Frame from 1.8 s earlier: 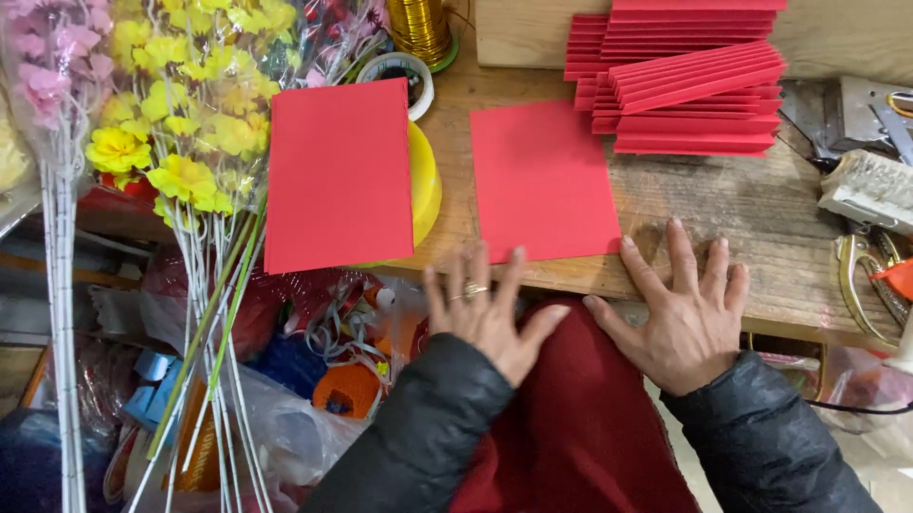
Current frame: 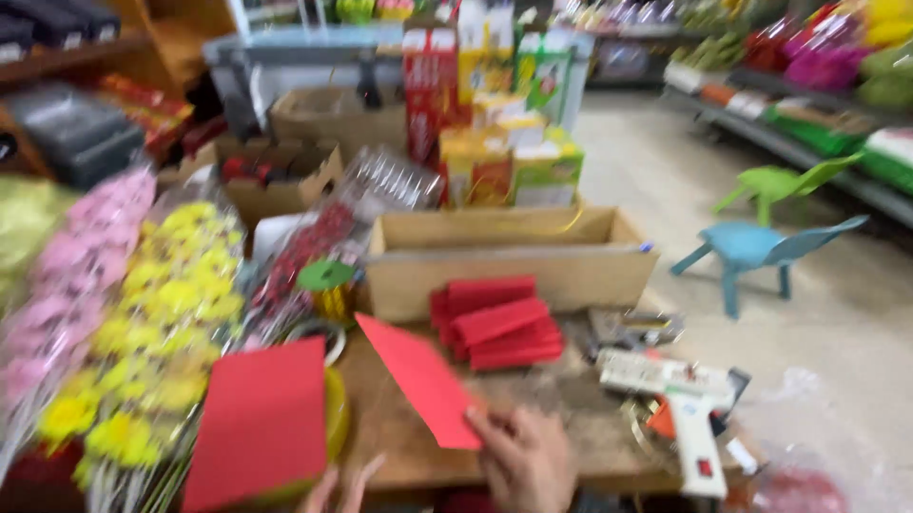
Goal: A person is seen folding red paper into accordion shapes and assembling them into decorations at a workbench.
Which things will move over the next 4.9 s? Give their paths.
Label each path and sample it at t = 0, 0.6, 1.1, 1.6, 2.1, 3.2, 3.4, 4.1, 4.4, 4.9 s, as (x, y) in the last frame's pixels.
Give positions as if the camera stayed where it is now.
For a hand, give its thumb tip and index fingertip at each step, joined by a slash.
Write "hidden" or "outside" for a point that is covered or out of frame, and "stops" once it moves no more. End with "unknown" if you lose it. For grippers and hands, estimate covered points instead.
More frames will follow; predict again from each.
red paper sheet with folded edge: (425, 382) (436, 415) (439, 410) (438, 397) stops
right hand: (479, 441)/(468, 411) (463, 469)/(460, 451) (476, 450)/(478, 440) (474, 440)/(472, 431) (480, 445)/(472, 437) (482, 470)/(474, 447) (483, 472)/(477, 447) (457, 484)/(446, 448) (484, 483)/(475, 444) (497, 498)/(483, 446)

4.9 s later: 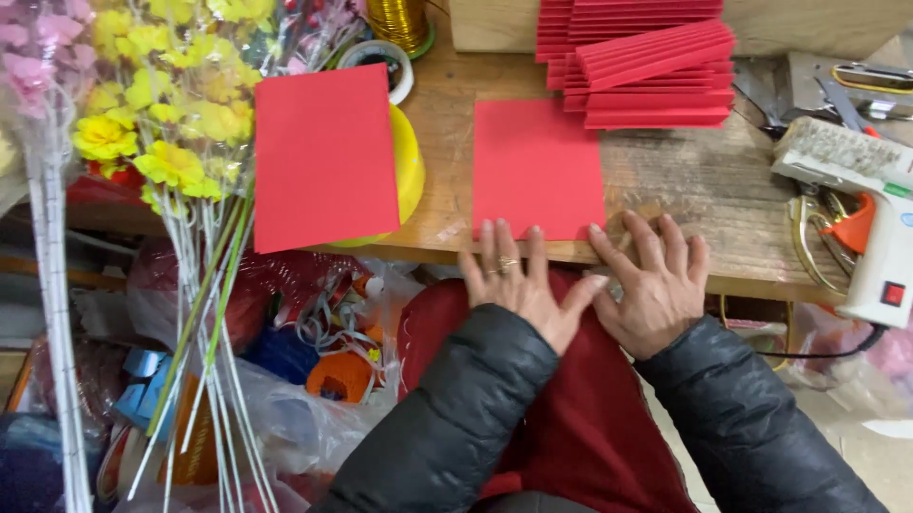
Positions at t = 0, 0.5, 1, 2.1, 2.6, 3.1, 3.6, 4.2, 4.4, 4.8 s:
red paper sheet with folded edge: (538, 170) (535, 170) (533, 177) outside outside outside outside outside outside outside
left hand: (600, 283)/(537, 233) (527, 275)/(477, 228) (480, 277)/(475, 247) outside outside outside outside outside outside outside
right hand: (595, 287)/(591, 230) (592, 277)/(592, 232) (602, 289)/(616, 229) outside outside outside outside outside outside unknown

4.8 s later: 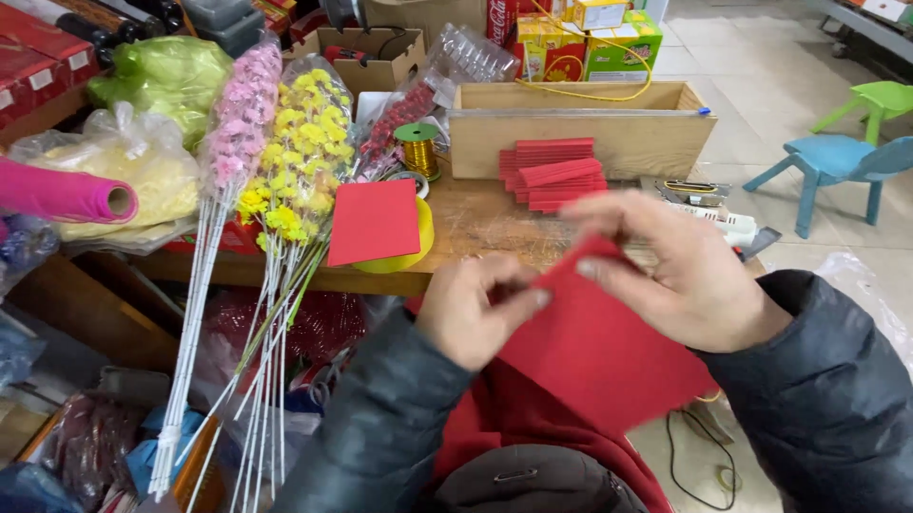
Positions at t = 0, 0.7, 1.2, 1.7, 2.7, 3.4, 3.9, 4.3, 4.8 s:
red paper sheet with folded edge: (599, 342) (524, 262) (497, 281) (490, 282) (493, 322) (506, 314) (517, 325) stops
left hand: (542, 293)/(535, 291) (539, 317)/(532, 296) (556, 345)/(561, 331) (550, 355)/(558, 347) (540, 353)/(530, 339) (541, 352)/(535, 328) (532, 346)/(527, 338) (549, 354)/(541, 343) (550, 352)/(545, 339)
right hand: (590, 270)/(574, 215) (574, 336)/(591, 313) (576, 355)/(576, 314) (576, 360)/(575, 333) (579, 352)/(580, 335) (570, 360)/(573, 330) (569, 358)/(568, 332) (567, 360)/(562, 334) (567, 355)/(558, 332)

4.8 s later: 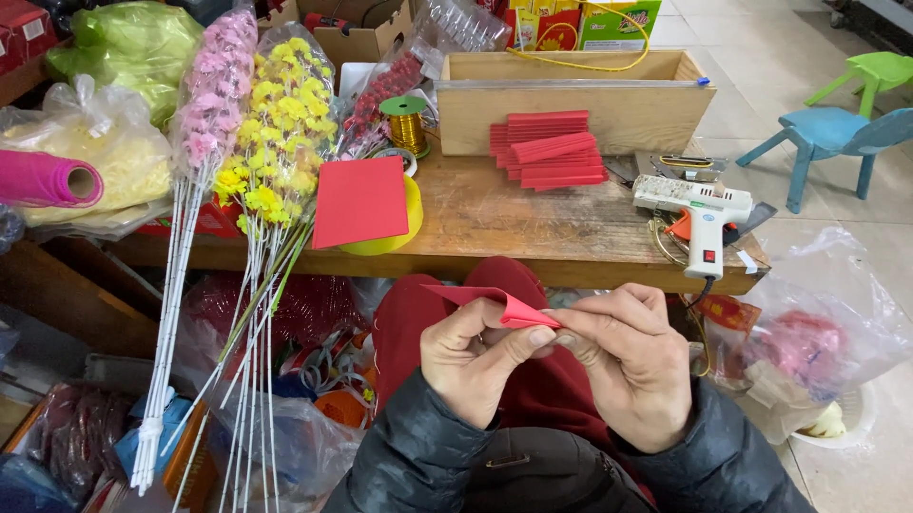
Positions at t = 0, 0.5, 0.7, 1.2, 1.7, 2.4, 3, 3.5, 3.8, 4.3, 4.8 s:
red paper sheet with folded edge: (514, 308) (522, 308) (523, 306) (543, 315) (552, 317) (563, 320) (528, 338) (542, 369) (536, 366) (537, 366) (554, 370)
left hand: (544, 335)/(538, 320) (544, 334)/(540, 321) (538, 330)/(531, 321) (540, 332)/(536, 320) (546, 332)/(545, 321) (563, 332)/(552, 327) (544, 346)/(533, 287) (548, 341)/(539, 335) (517, 334)/(509, 324) (535, 346)/(529, 340) (498, 326)/(492, 323)
right hand: (561, 337)/(552, 313) (565, 334)/(563, 316) (562, 335)/(560, 311) (561, 338)/(557, 312) (562, 337)/(561, 314) (576, 324)/(571, 314) (560, 350)/(563, 342) (567, 361)/(577, 356) (596, 361)/(601, 349) (561, 354)/(555, 339) (610, 329)/(597, 297)

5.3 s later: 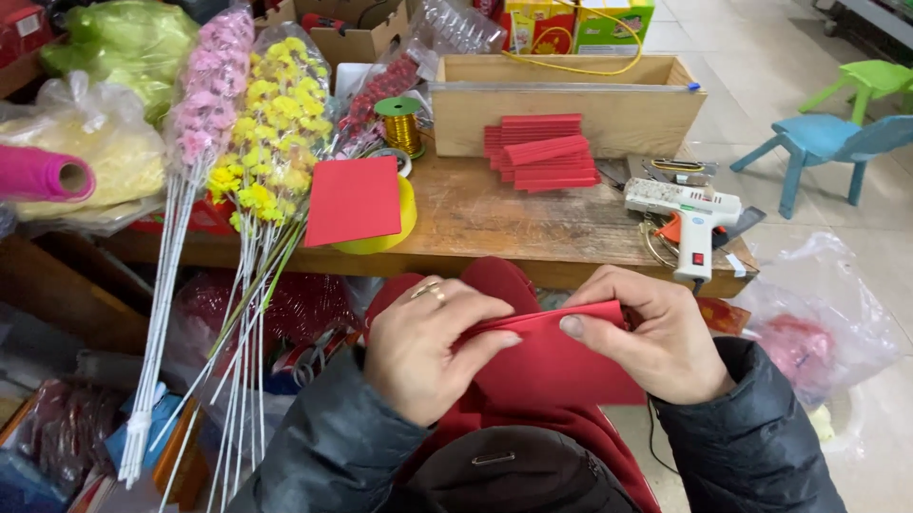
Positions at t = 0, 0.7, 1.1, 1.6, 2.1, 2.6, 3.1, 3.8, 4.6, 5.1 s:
red paper sheet with folded edge: (556, 356) (555, 361) (545, 377) (546, 365) (489, 352) (493, 347) (451, 335) (506, 325) (511, 326) (516, 319)
left hand: (517, 332)/(505, 314) (532, 322)/(529, 335) (529, 335)/(526, 346) (508, 329)/(514, 323) (457, 289)/(456, 276) (489, 302)/(480, 296) (394, 256)/(380, 245) (460, 280)/(446, 248) (446, 252)/(442, 249) (455, 261)/(448, 251)
right hand: (566, 321)/(566, 317) (544, 329)/(542, 325) (557, 324)/(541, 331) (587, 298)/(576, 296) (588, 317)/(573, 303) (504, 332)/(513, 335) (619, 307)/(604, 320) (572, 260)/(578, 212) (586, 236)/(587, 208) (573, 245)/(584, 210)

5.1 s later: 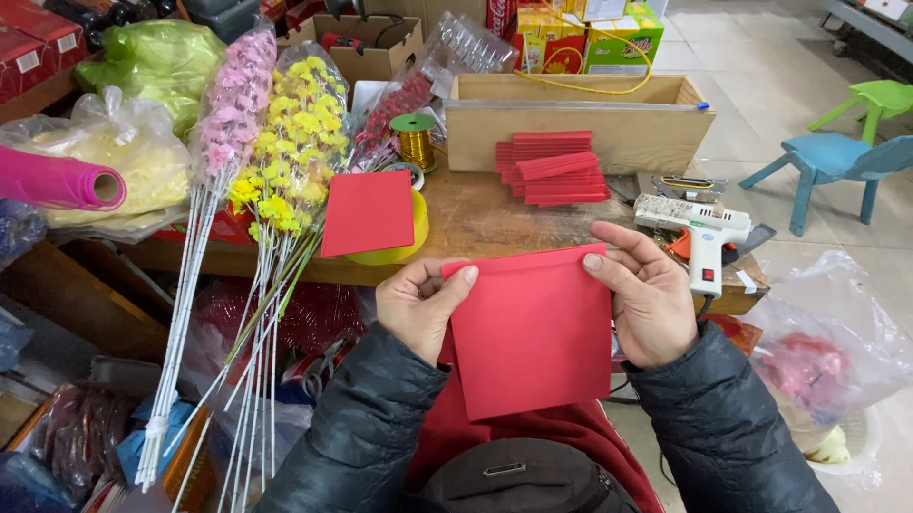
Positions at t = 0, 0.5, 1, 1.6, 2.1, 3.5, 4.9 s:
red paper sheet with folded edge: (531, 332) (544, 353) (549, 363) (557, 343) (567, 343) (541, 349) (517, 367)
left hand: (473, 274)/(465, 264) (536, 298)/(536, 288) (546, 300)/(545, 294) (548, 289)/(544, 284) (557, 303)/(554, 306) (491, 296)/(484, 285) (489, 296)/(487, 290)
right hand: (588, 260)/(598, 226) (564, 291)/(564, 266) (569, 282)/(569, 282) (568, 284)/(568, 287) (577, 287)/(575, 286) (634, 277)/(634, 273) (611, 289)/(615, 272)

